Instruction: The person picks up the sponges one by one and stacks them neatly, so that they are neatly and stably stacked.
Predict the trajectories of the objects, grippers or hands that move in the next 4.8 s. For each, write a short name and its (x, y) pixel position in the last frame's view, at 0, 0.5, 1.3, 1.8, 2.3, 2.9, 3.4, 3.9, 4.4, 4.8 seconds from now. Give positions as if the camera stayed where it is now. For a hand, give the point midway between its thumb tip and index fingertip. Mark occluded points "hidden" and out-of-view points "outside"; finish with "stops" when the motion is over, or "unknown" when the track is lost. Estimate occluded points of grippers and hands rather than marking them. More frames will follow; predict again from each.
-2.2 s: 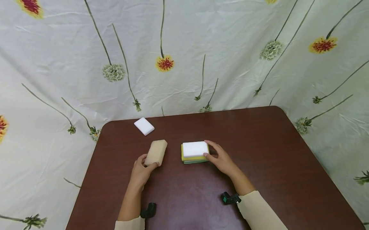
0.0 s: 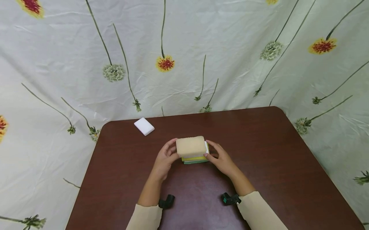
left hand: (172, 146) (175, 146) (175, 146) (175, 147) (176, 147) (177, 146) (177, 147) (176, 146) (161, 138) (153, 133)

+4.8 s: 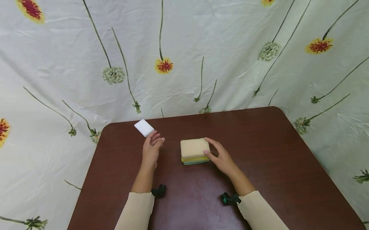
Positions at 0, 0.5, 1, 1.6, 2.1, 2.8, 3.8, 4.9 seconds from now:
white sponge: (144, 128) (144, 128) (144, 128) (141, 125) (140, 125) (139, 126) (144, 125) (152, 127)
left hand: (153, 134) (146, 134) (142, 134) (136, 130) (132, 132) (131, 132) (133, 130) (139, 132)

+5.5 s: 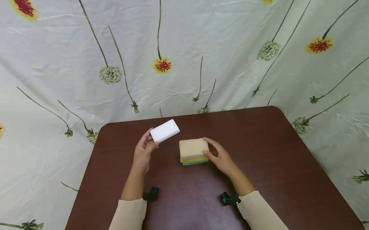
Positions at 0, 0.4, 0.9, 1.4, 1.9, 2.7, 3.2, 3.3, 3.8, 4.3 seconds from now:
white sponge: (165, 131) (175, 136) (187, 142) (192, 144) stops
left hand: (148, 135) (158, 138) (170, 142) (175, 143) stops

